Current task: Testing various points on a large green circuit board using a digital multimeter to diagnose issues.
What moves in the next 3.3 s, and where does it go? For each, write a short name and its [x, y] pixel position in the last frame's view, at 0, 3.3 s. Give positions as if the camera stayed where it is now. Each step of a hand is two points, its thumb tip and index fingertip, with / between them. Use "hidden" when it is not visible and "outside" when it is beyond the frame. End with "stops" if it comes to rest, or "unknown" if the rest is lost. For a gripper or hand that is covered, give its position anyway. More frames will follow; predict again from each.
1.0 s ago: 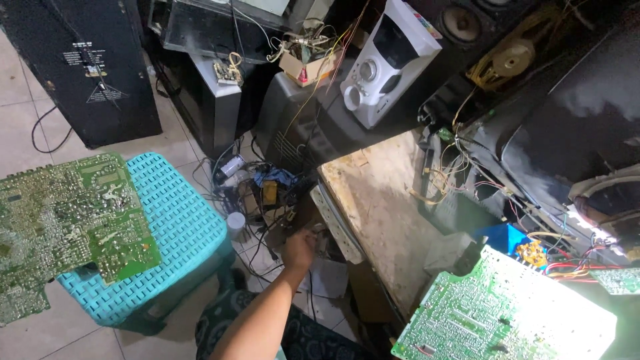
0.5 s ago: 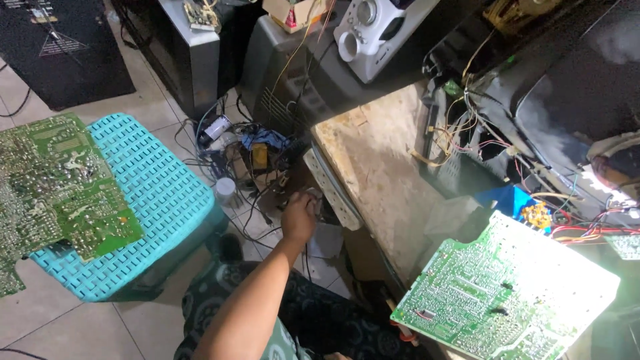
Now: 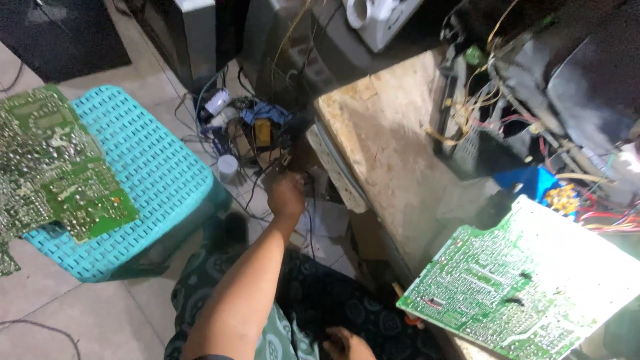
black power cord with plug: [303, 186] [244, 211]
left hand: [297, 186]/[298, 187] [243, 218]/[245, 217]

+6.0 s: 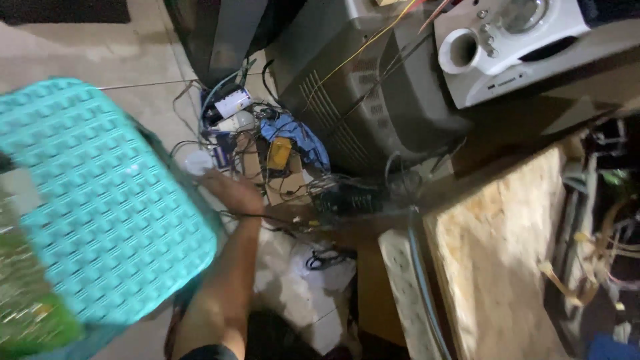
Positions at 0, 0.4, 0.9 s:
black power cord with plug: [260, 217] [338, 341] outside
left hand: [234, 178]/[206, 172] [296, 309]/[272, 339] outside

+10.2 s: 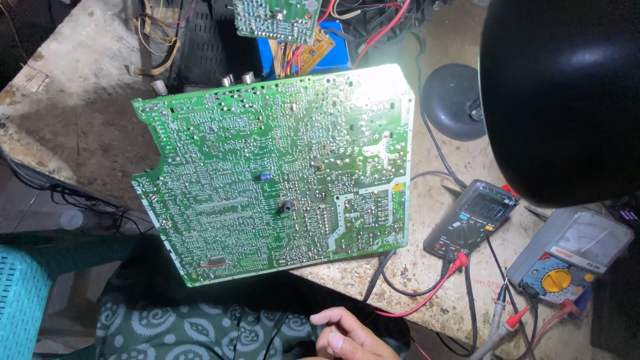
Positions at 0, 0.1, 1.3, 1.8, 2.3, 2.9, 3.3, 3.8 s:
pair of grey digital multimeter probes: [498, 329] [498, 329] [498, 329] [498, 329] [490, 329] [523, 340] [471, 278] [471, 278]
right hand: [332, 339]/[313, 326] [330, 339]/[312, 327] [333, 351]/[314, 351] [373, 353]/[365, 341] [481, 323]/[491, 308] [525, 330]/[538, 312] [517, 300]/[525, 273] outside

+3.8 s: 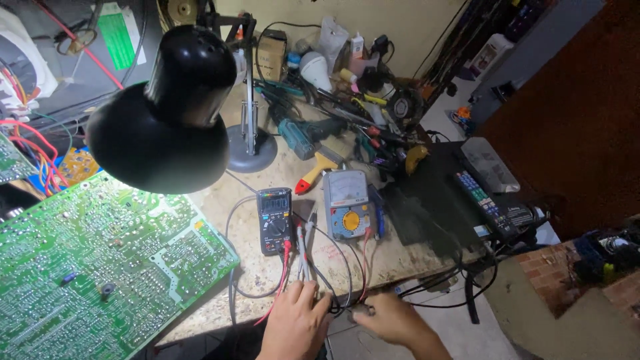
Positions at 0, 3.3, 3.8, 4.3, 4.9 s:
left hand: [329, 317]/[329, 296] [337, 174]/[338, 184] [331, 172]/[334, 186] [333, 185]/[330, 191] [330, 184]/[331, 183]

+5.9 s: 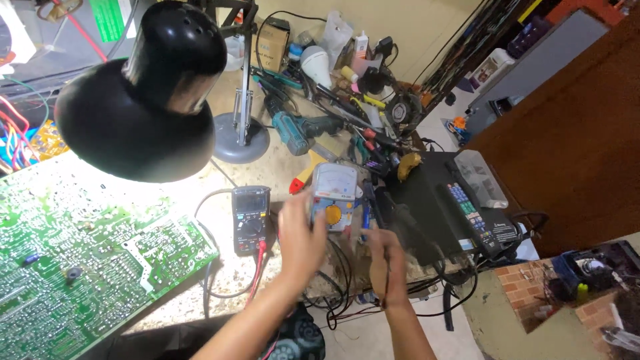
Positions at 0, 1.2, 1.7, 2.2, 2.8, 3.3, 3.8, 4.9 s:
grey test probe with red tip: hidden outside outside outside outside outside [112, 355] outside
grey test probe with black tip: hidden [205, 311] [213, 300] [215, 297] [212, 297] [210, 298] [197, 295] [211, 299]
left hand: [323, 214]/[311, 195] outside [122, 358]/[117, 344] [124, 349]/[114, 340] [124, 343]/[114, 332] [124, 340]/[115, 329] [121, 342]/[111, 342] [120, 341]/[115, 329]
right hand: [376, 236]/[360, 239] [183, 312]/[185, 299] [187, 298]/[188, 287] [186, 297]/[189, 288] [184, 298]/[187, 287] [180, 297]/[183, 287] [163, 296]/[167, 289] [184, 300]/[186, 286]

